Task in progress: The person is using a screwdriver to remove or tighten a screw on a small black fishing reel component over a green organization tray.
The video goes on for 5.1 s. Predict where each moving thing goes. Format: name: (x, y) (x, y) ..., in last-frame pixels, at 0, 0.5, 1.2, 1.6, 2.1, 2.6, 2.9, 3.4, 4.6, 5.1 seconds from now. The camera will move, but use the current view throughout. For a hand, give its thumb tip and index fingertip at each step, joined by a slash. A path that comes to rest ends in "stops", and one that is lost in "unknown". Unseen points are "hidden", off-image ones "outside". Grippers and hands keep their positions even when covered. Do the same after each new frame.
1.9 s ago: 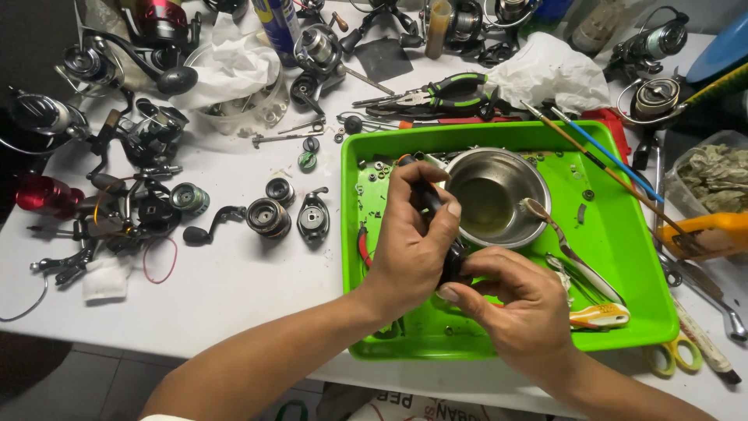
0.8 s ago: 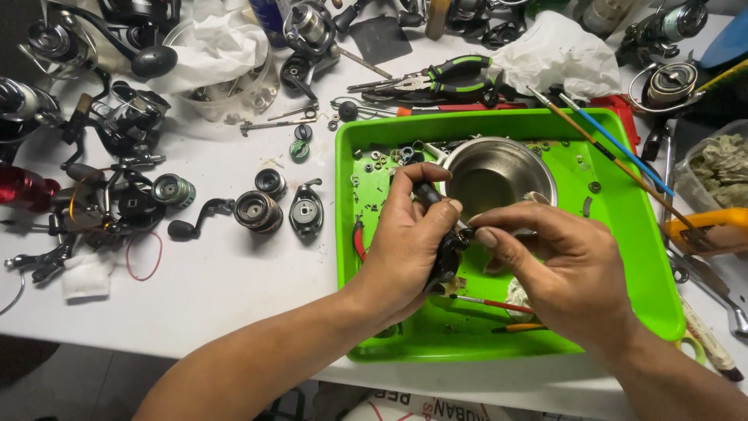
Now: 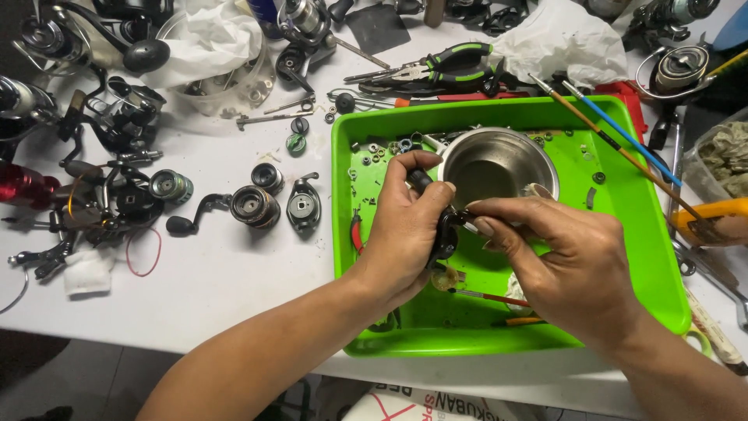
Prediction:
black and orange screwdriver: (424, 187) (424, 185) (425, 187) (420, 187) (411, 196) (407, 222) (403, 233) (386, 256) (386, 218) (395, 179)
black fishing reel component: (444, 239) (445, 236) (452, 243) (454, 248) (458, 269) (454, 280) (452, 287) (447, 301) (440, 276) (441, 263)
small black reel fitting: (460, 218) (460, 215) (464, 223) (465, 232) hidden hidden hidden hidden hidden (466, 251)
left hand: (449, 185)/(438, 163) (450, 184)/(437, 161) (445, 189)/(438, 165) (443, 187)/(438, 163) (446, 212)/(434, 171) (449, 231)/(436, 207) (447, 250)/(429, 226) (430, 271)/(425, 252) (427, 233)/(413, 207) (425, 187)/(414, 163)
right hand: (477, 227)/(474, 211) (479, 225)/(473, 211) (477, 237)/(470, 222) (480, 255)/(469, 232) (486, 280)/(476, 255) (478, 302)/(476, 284) (475, 308)/(469, 281) (465, 314)/(460, 288) (457, 295)/(447, 266) (482, 282)/(475, 230)

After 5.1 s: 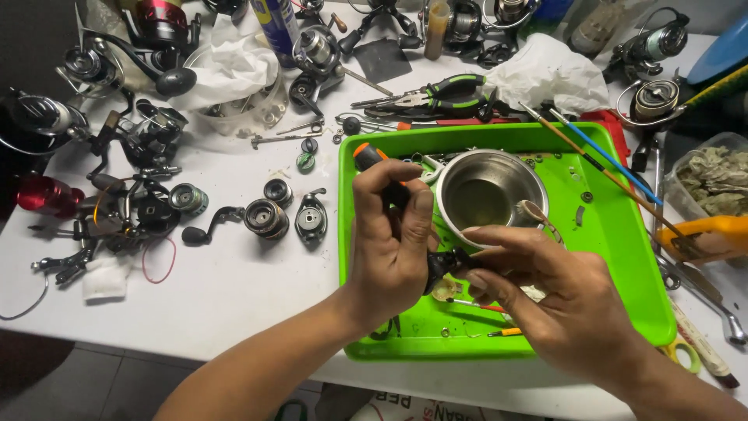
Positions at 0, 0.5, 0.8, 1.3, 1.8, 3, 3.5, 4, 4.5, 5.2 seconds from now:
black and orange screwdriver: (397, 193) (413, 196) (417, 200) (407, 189) (406, 185) (477, 237) (491, 275) (515, 274) (533, 271) (530, 275)
black fishing reel component: (437, 268) (423, 279) (416, 279) (406, 261) (404, 250) (413, 295) (417, 283) (442, 257) (433, 231) (435, 233)
small black reel fitting: (460, 260) (464, 244) (461, 248) (457, 254) hidden hidden hidden hidden hidden hidden
left hand: (424, 200)/(414, 179) (430, 208)/(429, 185) (429, 211)/(422, 144) (421, 193)/(402, 131) (417, 187)/(414, 147) (431, 235)/(448, 161) (403, 232)/(400, 168) (463, 287)/(467, 212) (447, 234)/(438, 209) (425, 237)/(446, 218)
right hand: (476, 288)/(468, 240) (478, 257)/(462, 232) (472, 263)/(462, 241) (471, 263)/(463, 255) (445, 260)/(451, 255) (499, 234)/(486, 203) (462, 291)/(466, 288) (467, 279)/(469, 251) (519, 293)/(527, 252) (524, 297)/(527, 260)

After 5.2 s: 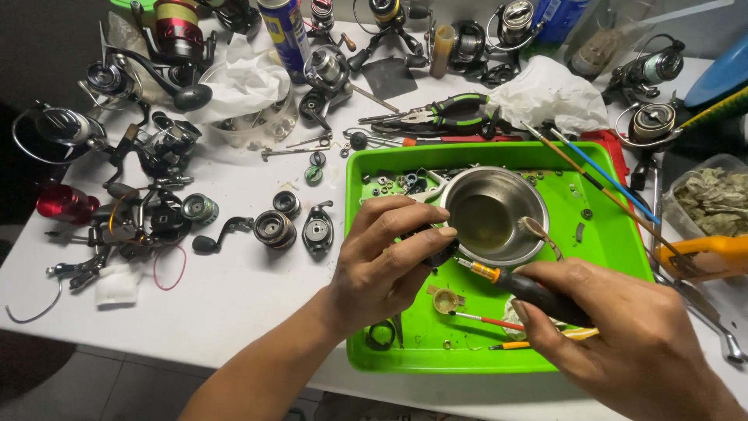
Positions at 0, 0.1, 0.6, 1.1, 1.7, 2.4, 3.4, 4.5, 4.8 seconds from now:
black and orange screwdriver: (528, 290) (528, 293) (515, 297) (510, 306) (489, 324) (484, 330) (494, 337) (500, 255) (490, 254)
black fishing reel component: (437, 249) (438, 251) (433, 244) (435, 250) (436, 248) (442, 255) (439, 262) (457, 265) (454, 270)
left hand: (428, 253)/(448, 235) (427, 257)/(453, 236) (439, 256)/(440, 223) (452, 263)/(455, 225) (461, 290)/(461, 225) (456, 265)/(463, 237) (470, 306)/(458, 237) (465, 279)/(485, 239) (475, 283)/(487, 243)
right hand: (522, 312)/(526, 276) (525, 307)/(535, 273) (512, 298)/(519, 267) (491, 315)/(504, 283) (464, 349)/(480, 304) (469, 351)/(471, 318) (468, 366)/(510, 330) (482, 282)/(492, 245) (472, 281)/(481, 249)

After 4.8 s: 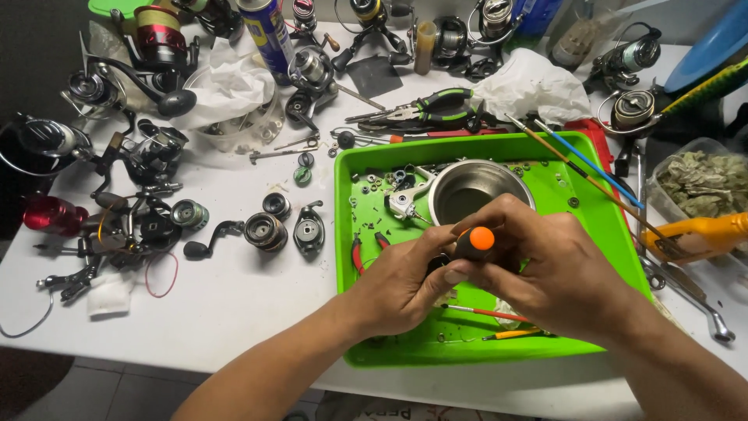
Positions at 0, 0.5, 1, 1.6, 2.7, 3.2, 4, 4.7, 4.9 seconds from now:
black and orange screwdriver: (473, 244) (459, 236) (389, 195) (384, 207) (410, 191) (430, 184) (440, 196) (437, 200) (443, 202)
small black reel fitting: hidden hidden (422, 254) (424, 241) (460, 250) (462, 248) (450, 263) (447, 269) (451, 271)
left hand: (459, 274)/(470, 235) (449, 271)/(458, 246) (399, 224)/(399, 214) (392, 232)/(404, 216) (429, 230)/(437, 230) (444, 210)/(443, 231) (446, 222)/(431, 242) (441, 229)/(430, 248) (445, 233)/(431, 247)
right hand: (457, 272)/(464, 240) (441, 273)/(453, 234) (429, 272)/(447, 271) (424, 258)/(425, 270) (471, 266)/(461, 251) (476, 253)/(475, 246) (465, 266)/(458, 266) (468, 277)/(457, 274) (467, 284)/(458, 278)

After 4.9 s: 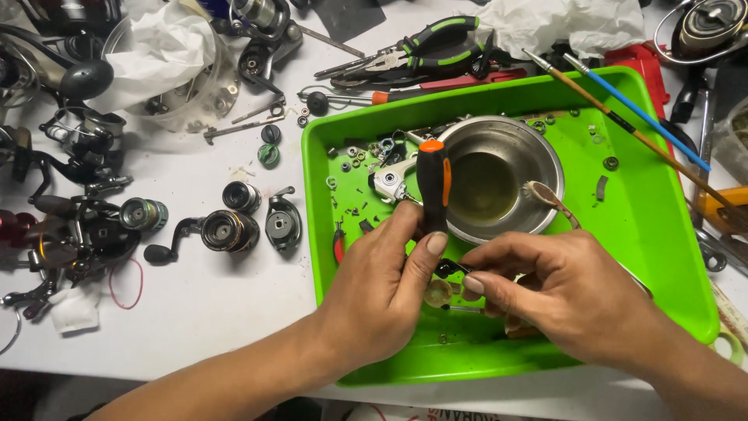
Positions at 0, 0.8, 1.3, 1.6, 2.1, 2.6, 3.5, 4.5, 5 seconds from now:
black and orange screwdriver: (435, 194) (435, 202) (427, 205) (427, 207) (424, 211) (429, 217) (415, 204) (419, 201) (423, 203)
black fishing reel component: (441, 269) (438, 279) (429, 283) (428, 283) hidden hidden (424, 278) (438, 275) (438, 278)
small black reel fitting: (452, 268) (454, 275) (449, 277) (448, 277) (444, 280) (447, 283) (449, 278) (466, 267) (460, 274)
left hand: (437, 240)/(422, 253) (435, 251)/(416, 262) (424, 257)/(415, 262) (422, 258)/(412, 266) (418, 261)/(419, 256) (422, 267)/(422, 257) (417, 260)/(413, 265) (425, 259)/(419, 260) (428, 259)/(426, 256)
right hand: (471, 285)/(461, 275) (469, 289)/(463, 273) (464, 288)/(454, 277) (456, 290)/(451, 277) (450, 296)/(446, 279) (454, 295)/(446, 275) (459, 293)/(452, 270) (491, 270)/(474, 254) (474, 286)/(463, 266)

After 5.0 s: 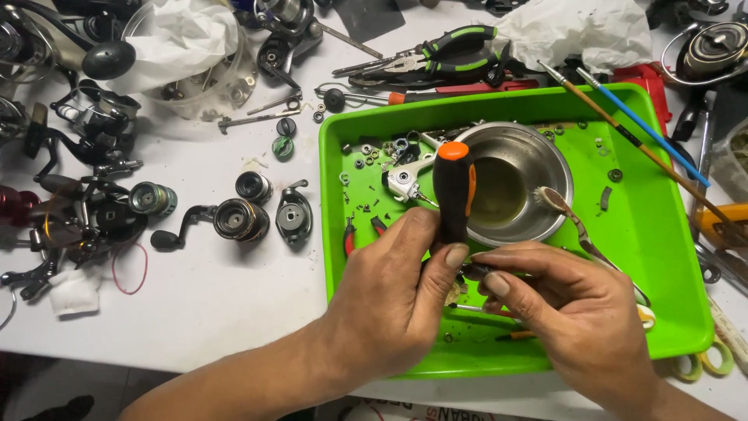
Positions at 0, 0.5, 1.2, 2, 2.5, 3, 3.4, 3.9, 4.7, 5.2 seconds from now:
black and orange screwdriver: (452, 198) (452, 197) (454, 216) (449, 225) (401, 278) (390, 291) (407, 307) (431, 312) (395, 333) (492, 236)
small black reel fitting: (477, 271) (475, 273) (470, 280) (453, 283) (441, 286) (442, 293) (450, 287) hidden hidden hidden
left hand: (456, 252)/(451, 250) (456, 250)/(446, 252) (453, 261)/(445, 251) (445, 267)/(438, 254) (420, 290)/(417, 277) (423, 302)/(422, 289) (440, 298)/(433, 289) (460, 294)/(448, 279) (444, 319)/(438, 305) (479, 254)/(476, 231)
right hand: (491, 284)/(479, 264) (483, 289)/(478, 269) (476, 293)/(467, 271) (465, 294)/(457, 272) (458, 308)/(450, 282) (459, 323)/(452, 300) (465, 311)/(458, 293) (466, 296)/(459, 283) (449, 299)/(459, 300) (472, 262)/(466, 227)

